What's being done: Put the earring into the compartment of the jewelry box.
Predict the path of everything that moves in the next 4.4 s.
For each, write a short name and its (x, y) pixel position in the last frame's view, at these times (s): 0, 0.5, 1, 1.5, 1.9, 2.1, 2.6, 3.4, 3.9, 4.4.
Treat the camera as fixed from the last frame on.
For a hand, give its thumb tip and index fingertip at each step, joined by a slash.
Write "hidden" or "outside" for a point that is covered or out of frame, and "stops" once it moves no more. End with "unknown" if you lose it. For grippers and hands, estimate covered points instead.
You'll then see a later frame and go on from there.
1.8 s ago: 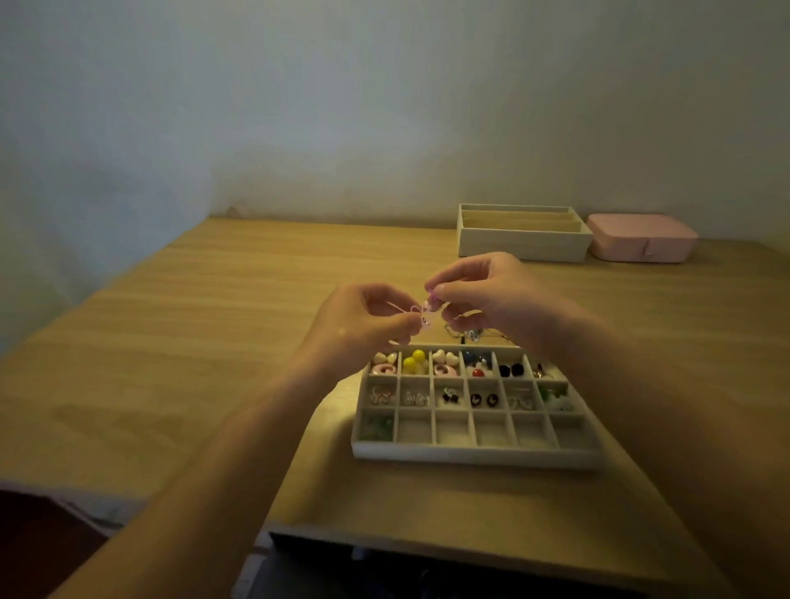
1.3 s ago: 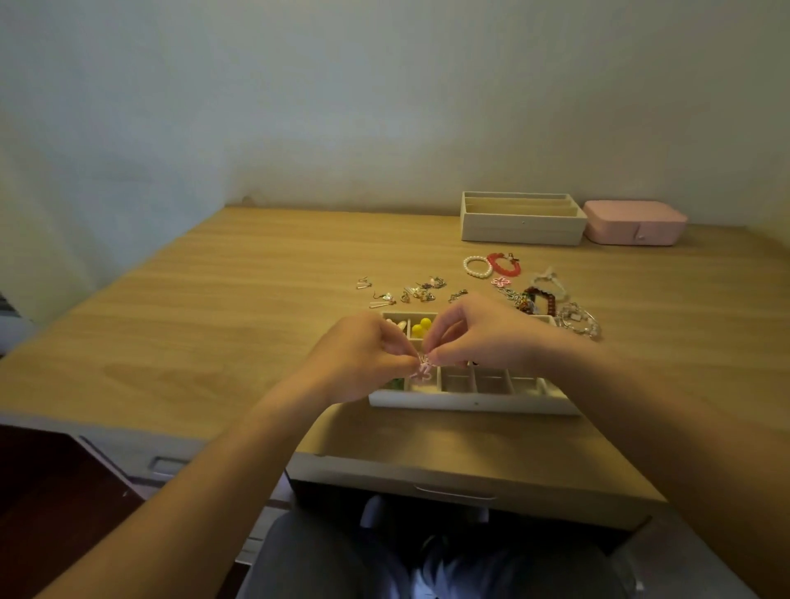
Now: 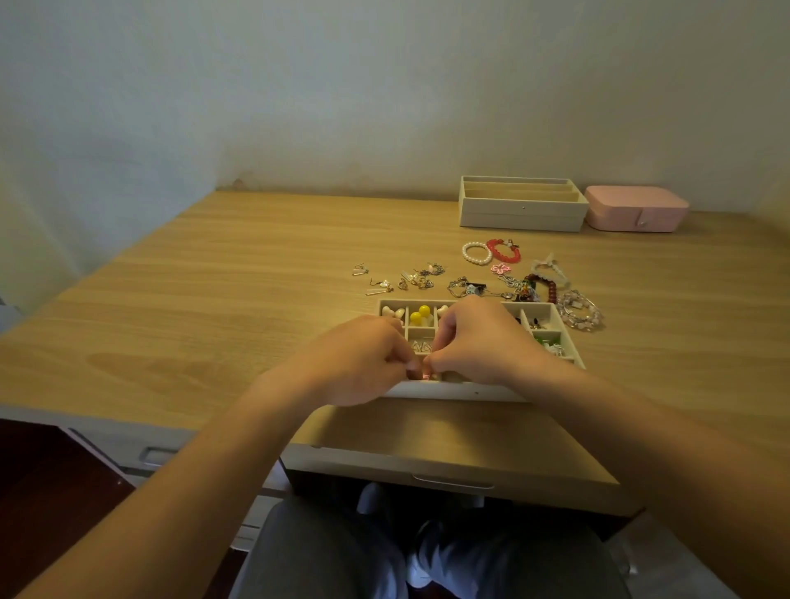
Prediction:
pink flower earring: (500, 268) (500, 268) hidden hidden hidden (483, 227) (468, 218) (464, 224) (478, 231) (472, 243)
left hand: (411, 364)/(426, 375) (392, 334)/(413, 347) (450, 266)/(468, 275) (461, 233)/(475, 238) (444, 230)/(459, 232) (447, 228)/(459, 219) (462, 224)/(464, 215) (455, 229)/(457, 218) (463, 248)/(472, 240) (454, 265)/(460, 256)
right hand: (427, 361)/(432, 362) (425, 351)/(420, 365) (490, 268)/(484, 274) (490, 267)/(498, 265) (488, 265)/(487, 260) (479, 231)/(478, 227) (477, 219)/(465, 220) (475, 233)/(465, 228) (482, 225)/(477, 212) (473, 236)/(470, 211)

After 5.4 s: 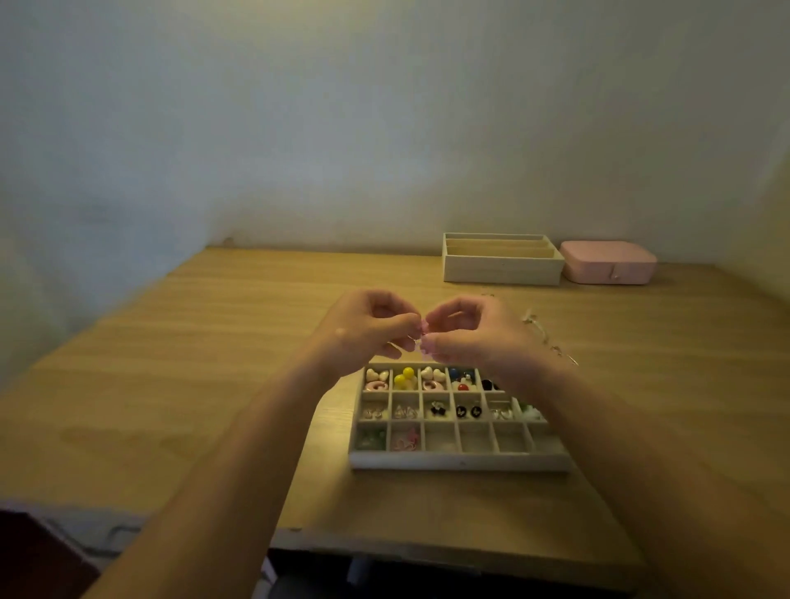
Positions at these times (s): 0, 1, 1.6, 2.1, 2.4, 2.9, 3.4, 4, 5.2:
pink flower earring: (423, 331) (406, 435) stops
blue-white earring with black tassel: (458, 349) (458, 349) (458, 349) (458, 349) (458, 349) (458, 349) (458, 349) (455, 348) (444, 302)
thin metal chain necklace: (477, 352) (477, 352) (477, 352) (477, 352) (477, 352) hidden hidden hidden (449, 358)
left hand: (420, 321)/(419, 321) (404, 429)/(402, 435) (403, 429)/(398, 424) (388, 412)/(394, 418) (386, 411)/(393, 418) (386, 383)/(404, 388) (428, 333)/(438, 328) (433, 324)/(441, 321) (424, 305)/(433, 303)
right hand: (421, 344)/(425, 324) (413, 429)/(399, 437) (425, 430)/(399, 441) (429, 421)/(397, 428) (421, 422)/(391, 421) (447, 371)/(432, 382) (462, 320)/(449, 321) (446, 354)/(449, 341) (456, 292)/(450, 303)

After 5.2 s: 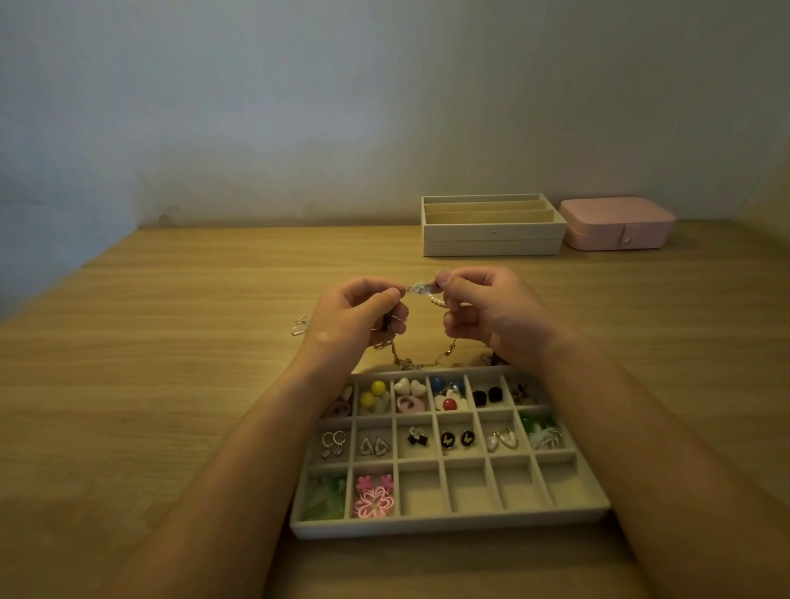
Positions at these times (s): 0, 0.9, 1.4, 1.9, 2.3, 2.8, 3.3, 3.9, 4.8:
blue-white earring with black tassel: (420, 290) (400, 301) (399, 291) (400, 291) (411, 303) (422, 297) (430, 306) (428, 382) (418, 438)
thin metal chain necklace: (430, 363) (434, 310) (439, 342) (431, 353) stops
left hand: (395, 295)/(406, 292) (391, 290)/(404, 299) (389, 284)/(401, 287) (392, 283)/(400, 286) (406, 295)/(414, 292) (412, 308)/(412, 303) (421, 326)/(428, 325) (401, 403)/(421, 391) (437, 446)/(438, 434)
right hand: (436, 277)/(428, 290) (444, 279)/(428, 280) (447, 286)/(432, 278) (420, 307)/(404, 291) (418, 300)/(409, 295) (439, 290)/(427, 282) (445, 281)/(428, 288) (424, 364)/(428, 336) (410, 407)/(410, 377)

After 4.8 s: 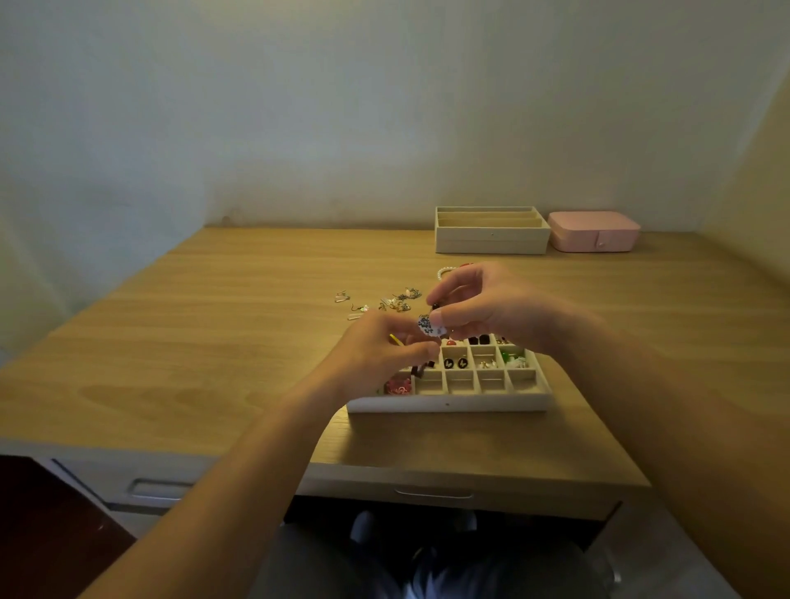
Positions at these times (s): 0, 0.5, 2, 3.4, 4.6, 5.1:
blue-white earring with black tassel: (431, 326) (435, 335) (426, 382) (428, 385) (426, 398) (426, 398)
left hand: (441, 348)/(442, 344) (434, 366)/(430, 362) (419, 372)/(426, 372) (417, 372)/(431, 383) (429, 325)/(420, 326) (454, 279)/(451, 295)
right hand: (426, 321)/(426, 307) (437, 334)/(437, 320) (427, 384)/(424, 371) (441, 365)/(425, 379) (494, 316)/(490, 327) (486, 305)/(481, 302)

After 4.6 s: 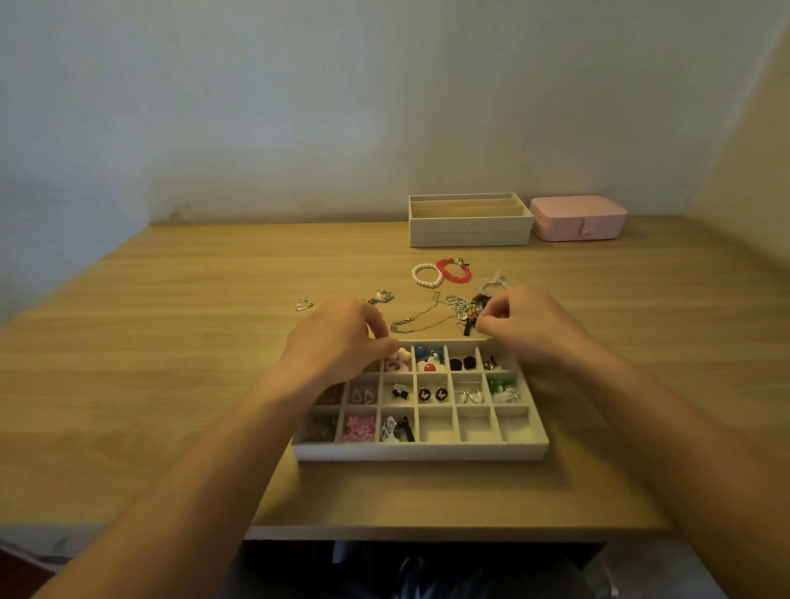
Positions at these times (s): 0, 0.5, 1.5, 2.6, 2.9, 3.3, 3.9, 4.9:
blue-white earring with black tassel: (473, 314) (473, 314) hidden (432, 289) (417, 285) (424, 282) (426, 287) (431, 291)
left hand: (403, 337)/(392, 338) (430, 281)/(426, 299) (425, 292)/(428, 307) (420, 284)/(433, 281) (407, 268)/(430, 270) (401, 257)/(429, 265) (401, 249)/(435, 263) (432, 273)/(438, 272)
right hand: (477, 322)/(472, 335) (467, 309)/(462, 306) (470, 328)/(481, 330) (451, 275)/(451, 268) (435, 275)/(435, 266) (417, 293)/(425, 276) (419, 291)/(428, 283) (430, 279)/(427, 280)

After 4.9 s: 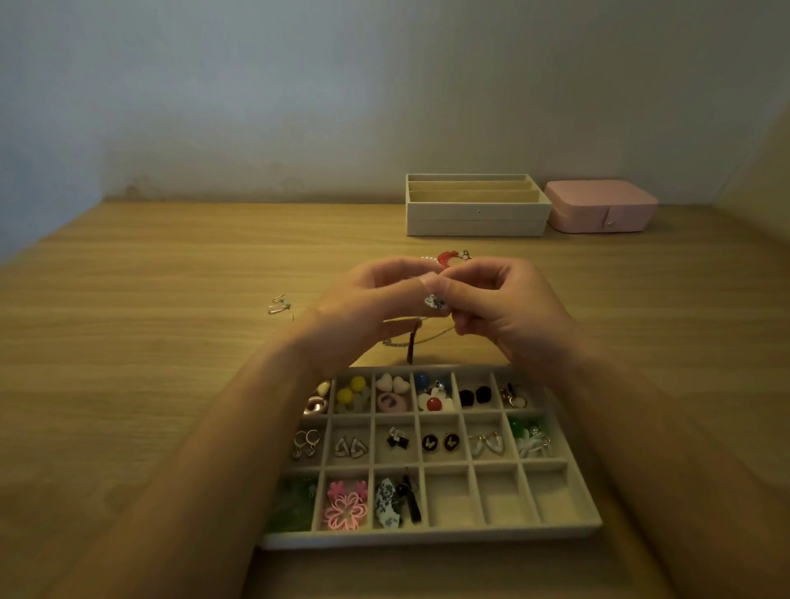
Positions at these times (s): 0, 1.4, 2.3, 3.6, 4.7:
blue-white earring with black tassel: (434, 301) (430, 321) (399, 430) (405, 459) (394, 487)
left hand: (438, 281)/(443, 276) (430, 311)/(425, 302) (427, 475)/(412, 412) (399, 445)/(395, 461) (384, 480)/(398, 481)
right hand: (434, 287)/(430, 286) (429, 276)/(425, 259) (410, 425)/(404, 369) (398, 453)/(389, 415) (388, 490)/(381, 445)

